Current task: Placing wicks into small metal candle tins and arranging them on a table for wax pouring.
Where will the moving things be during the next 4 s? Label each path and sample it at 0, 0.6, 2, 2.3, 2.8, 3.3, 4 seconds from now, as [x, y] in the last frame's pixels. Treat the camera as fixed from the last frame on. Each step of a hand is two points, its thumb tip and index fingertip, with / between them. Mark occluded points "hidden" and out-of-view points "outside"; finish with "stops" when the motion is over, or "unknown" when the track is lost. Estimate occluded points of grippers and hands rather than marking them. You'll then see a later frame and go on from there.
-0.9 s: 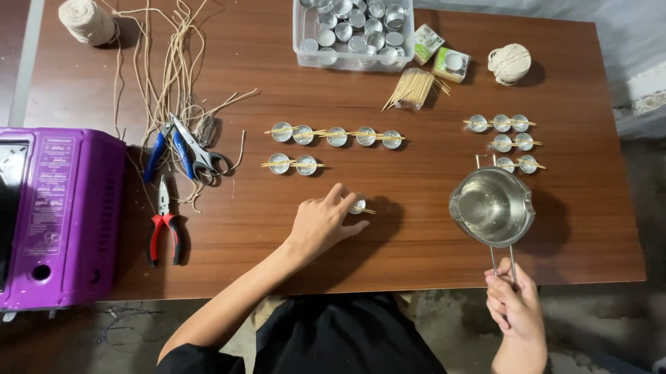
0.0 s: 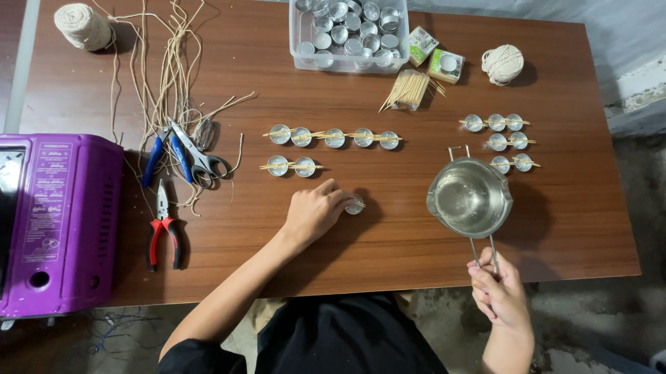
steel wax pouring pot with wire handle: [470, 197] [453, 198] [413, 186] [406, 184] [402, 181] [400, 177] [399, 176]
left hand: [352, 199]/[346, 197] [356, 201]/[355, 198] [360, 217]/[350, 193] stops
right hand: [472, 267]/[485, 273] [459, 266]/[470, 269] [427, 250]/[430, 250] [420, 248]/[423, 247] [415, 240]/[426, 247] stops

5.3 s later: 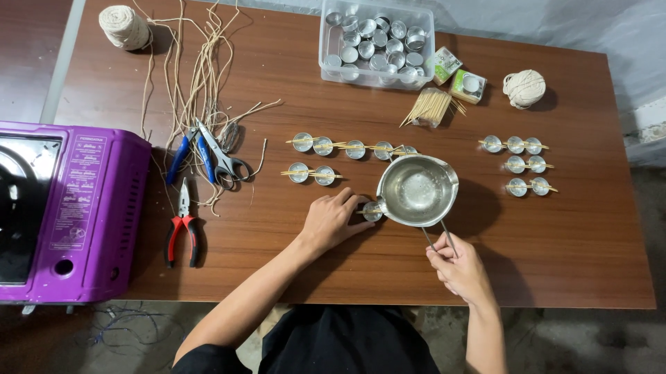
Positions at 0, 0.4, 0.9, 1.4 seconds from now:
steel wax pouring pot with wire handle: [418, 190] [422, 192] [434, 197] [433, 196]
small metal candle tin with wick and toothpick holder: [371, 211] [371, 212] [370, 208] [358, 194]
left hand: [373, 226]/[366, 201] [371, 234]/[367, 197] [374, 219]/[370, 196] [362, 206]/[360, 183]
right hand: [430, 256]/[432, 255] [433, 254]/[435, 255] [442, 259]/[452, 262] [441, 258]/[452, 262]

